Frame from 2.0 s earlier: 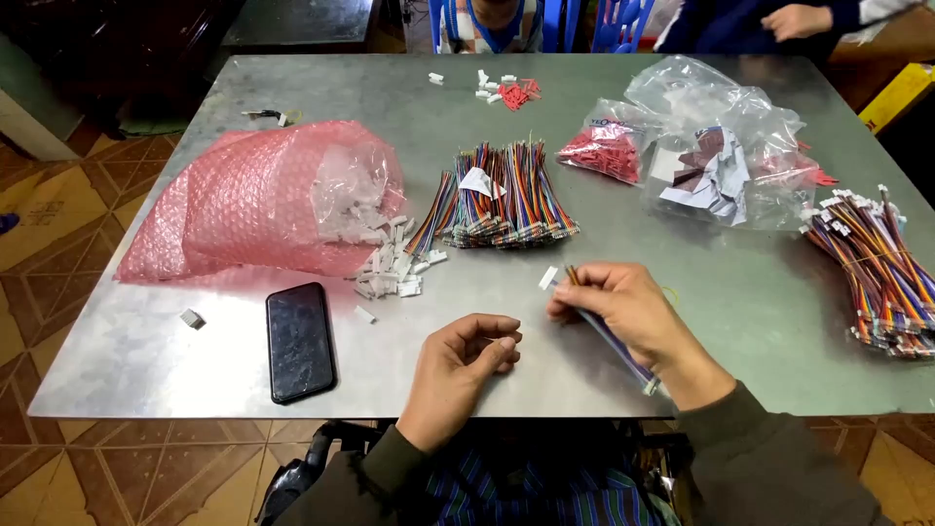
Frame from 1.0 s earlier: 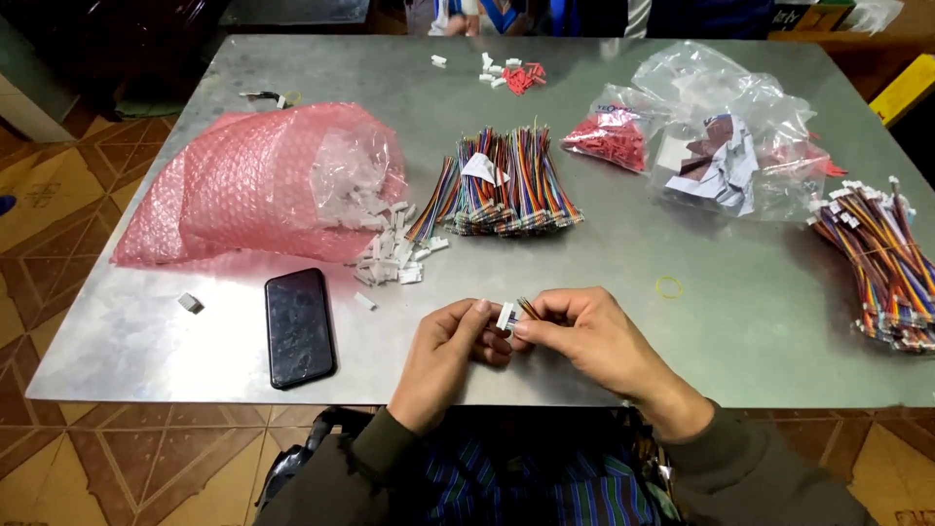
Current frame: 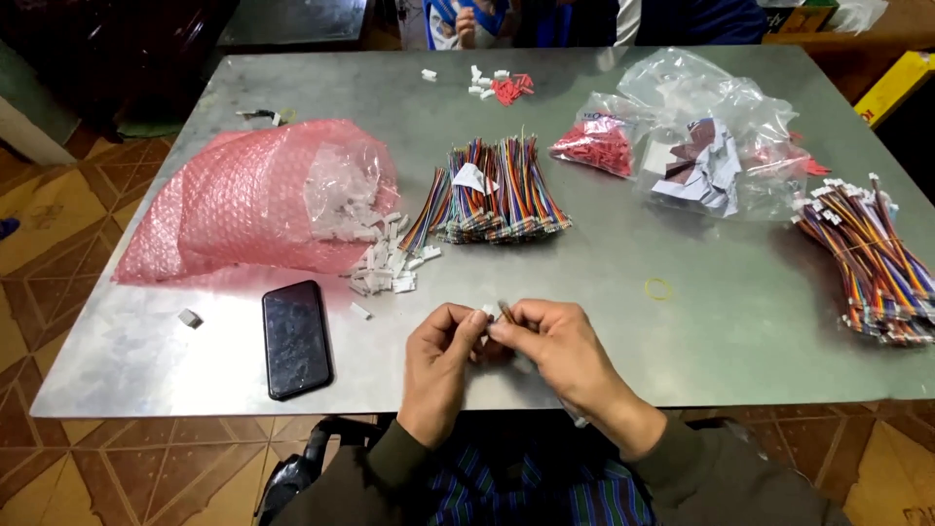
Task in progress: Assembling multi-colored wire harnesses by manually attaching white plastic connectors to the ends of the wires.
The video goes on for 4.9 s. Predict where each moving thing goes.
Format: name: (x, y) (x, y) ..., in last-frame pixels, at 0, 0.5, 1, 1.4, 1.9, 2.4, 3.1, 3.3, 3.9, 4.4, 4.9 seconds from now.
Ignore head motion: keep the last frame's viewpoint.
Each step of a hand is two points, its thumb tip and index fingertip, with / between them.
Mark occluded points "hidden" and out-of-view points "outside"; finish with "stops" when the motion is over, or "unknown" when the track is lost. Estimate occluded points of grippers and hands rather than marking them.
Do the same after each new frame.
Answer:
multi-colored wire harness: (538, 362) (552, 349) (503, 316) (529, 333) (550, 376) (540, 408) (524, 381) (522, 379) (549, 381) (551, 380) (549, 389)
left hand: (479, 313)/(486, 335) (568, 406)/(529, 421) (525, 365)/(513, 384) (548, 395)/(541, 405) (522, 346)/(485, 328) (500, 349)/(492, 354) (492, 330)/(480, 345) (493, 328)/(484, 341) (490, 333)/(498, 325) (488, 337)/(497, 326) (480, 326)/(489, 310)
right hand: (489, 324)/(506, 349) (540, 291)/(533, 296) (506, 357)/(514, 368) (528, 313)/(531, 319) (523, 322)/(526, 333) (497, 366)/(512, 378) (498, 341)/(497, 349) (497, 340)/(504, 353) (513, 319)/(511, 328) (517, 314)/(513, 320) (505, 329)/(495, 326)

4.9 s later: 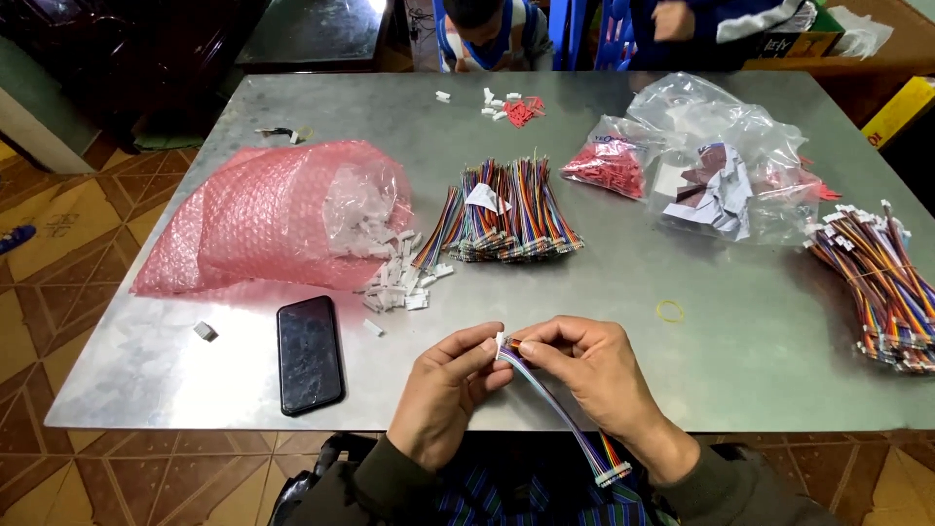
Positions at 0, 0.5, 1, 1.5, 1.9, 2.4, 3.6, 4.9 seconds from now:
multi-colored wire harness: (564, 411) (564, 412) (572, 418) (572, 416) (575, 414) (557, 389) (522, 354) (699, 333)
left hand: (495, 345)/(503, 328) (496, 347)/(505, 334) (508, 353)/(512, 336) (509, 352)/(511, 339) (510, 354)/(512, 340) (509, 352)/(512, 339) (499, 347)/(507, 337) (479, 316)/(482, 305)
right hand: (521, 348)/(511, 346) (520, 348)/(516, 353) (523, 347)/(525, 360) (524, 350)/(516, 365) (523, 349)/(523, 370) (523, 355)/(525, 372) (516, 364)/(515, 367) unknown

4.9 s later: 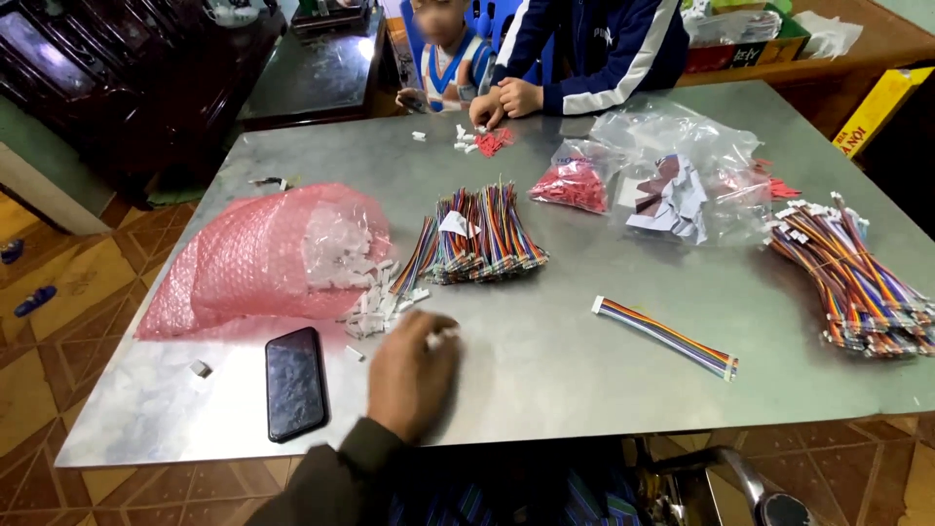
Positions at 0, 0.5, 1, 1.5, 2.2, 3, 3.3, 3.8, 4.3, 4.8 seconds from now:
multi-colored wire harness: (416, 257) (411, 256) (402, 261) (520, 356) (486, 350) (520, 361) (540, 389) (530, 440) (532, 481) (538, 461)
left hand: (450, 341)/(454, 331) (407, 282)/(396, 277) (410, 314)/(396, 296) (505, 435)/(493, 416) (481, 402)/(483, 423) (505, 426)/(501, 435) (528, 449)/(519, 460) (499, 410)/(499, 411) (489, 409)/(481, 417) (478, 399)/(475, 411)

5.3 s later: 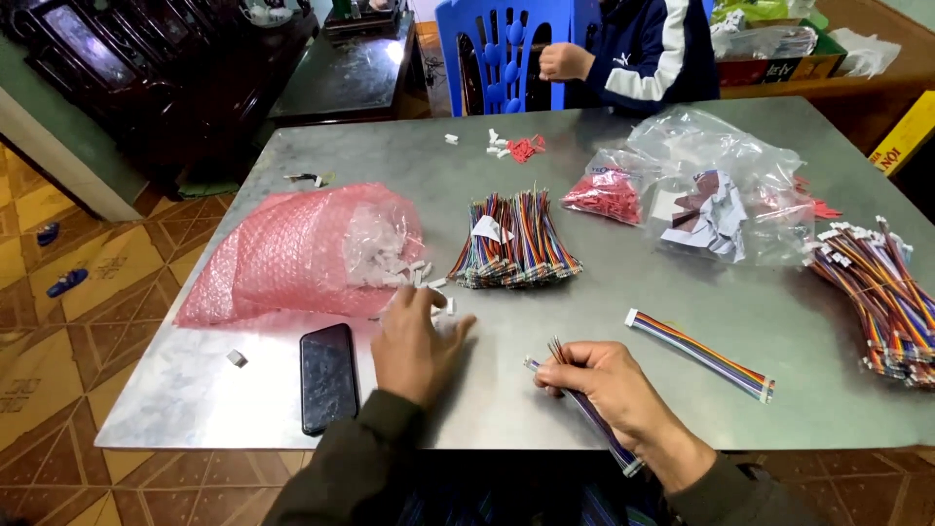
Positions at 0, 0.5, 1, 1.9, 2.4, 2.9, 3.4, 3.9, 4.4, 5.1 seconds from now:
multi-colored wire harness: (587, 411) (587, 406) (550, 379) (539, 386) (543, 387) (540, 388) (538, 389) (536, 384) (529, 382) (531, 373)
white plastic connector: hidden hidden (505, 377) (511, 380) (516, 386) (519, 386) (517, 387) (518, 379) (515, 373) (507, 291)
left hand: (474, 322)/(446, 313) (482, 343)/(479, 345) (508, 376)/(510, 370) (506, 374)/(516, 362) (513, 384)/(521, 370) (515, 390)/(523, 375) (515, 388)/(523, 376) (511, 378)/(517, 382) (514, 376)/(516, 396) (562, 444)/(557, 448)
right hand: (537, 370)/(545, 382) (538, 371)/(546, 381) (533, 378)/(533, 390) (523, 391)/(521, 404) (529, 396)/(546, 416) (526, 394)/(535, 415) (526, 397)/(528, 414) (525, 389)/(534, 409) (518, 390)/(521, 410) (542, 408)/(534, 402)

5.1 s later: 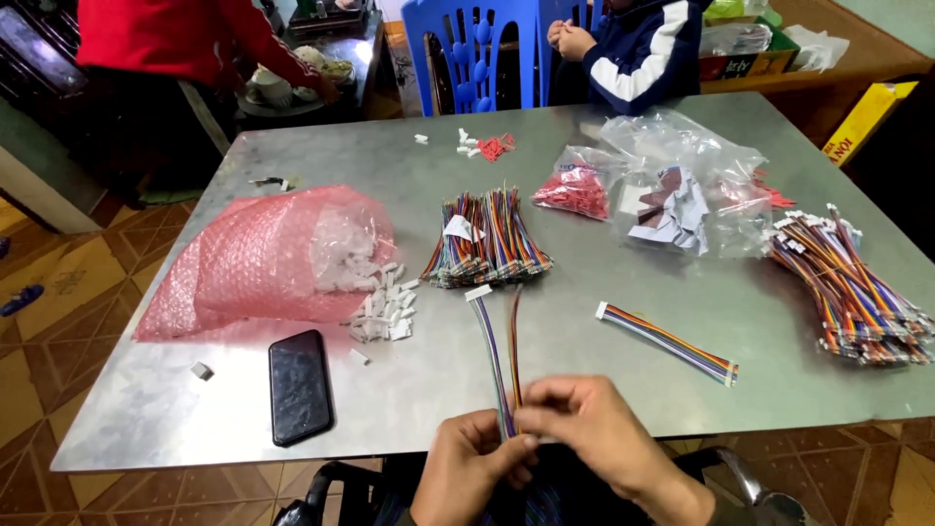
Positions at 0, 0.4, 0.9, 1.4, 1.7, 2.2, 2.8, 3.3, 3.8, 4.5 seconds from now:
multi-colored wire harness: (504, 373) (516, 382) (538, 406) (536, 473) (533, 449) (558, 452) (560, 457) (572, 458) (526, 413) (512, 407)
white plastic connector: (478, 292) (501, 300) (528, 329) (513, 353) (504, 367) (489, 392) (488, 396) (498, 394) stops
left hand: (538, 441)/(533, 445) (540, 456)/(530, 465) (561, 490)/(554, 490) (503, 402)/(497, 404) (493, 387)/(491, 405) (484, 393)/(490, 378) (484, 390)/(492, 382) (496, 400)/(499, 385) stops
right hand: (516, 408)/(507, 402) (514, 419)/(526, 431) (533, 353)/(535, 357) (496, 425)/(512, 432) (497, 401)/(500, 414) (510, 387)/(506, 398) (506, 397)/(507, 409) (512, 400)/(519, 413) (508, 394)/(507, 408) (503, 393)/(510, 413)

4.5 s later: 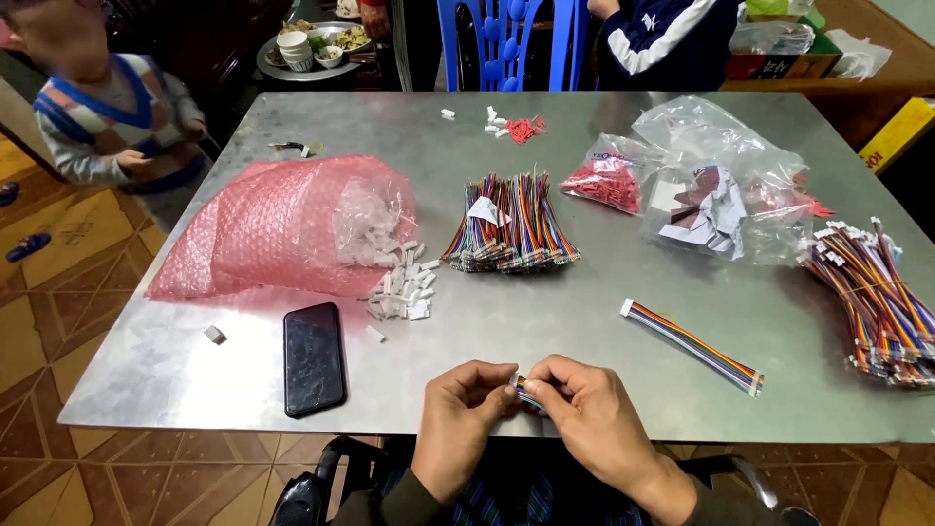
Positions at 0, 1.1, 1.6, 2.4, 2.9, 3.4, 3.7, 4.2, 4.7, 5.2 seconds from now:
multi-colored wire harness: (532, 397) (571, 441) (664, 339) stops
multi-colored wire harness: hidden hidden hidden (536, 246) (516, 334) (525, 344) (539, 357) (551, 370) (562, 398) (564, 426)
white plastic connector: (516, 380) (510, 376) (602, 306) stops
left hand: (517, 386)/(518, 373) (508, 367)/(494, 354) (511, 367)/(506, 354) (509, 370)/(507, 368) (534, 406)/(530, 410) (529, 410)/(518, 427) (531, 416)/(519, 431) (537, 432)/(527, 442) (547, 463)/(535, 469) (542, 483)/(531, 483)
right hand: (524, 382)/(529, 403) (522, 397)/(531, 423) (599, 285)/(614, 304) (559, 273)/(548, 264) (532, 393)/(541, 397) (523, 404)/(531, 415) (529, 405)/(522, 405) (522, 413)/(526, 416) (544, 389)/(561, 401) (548, 382)/(576, 400)

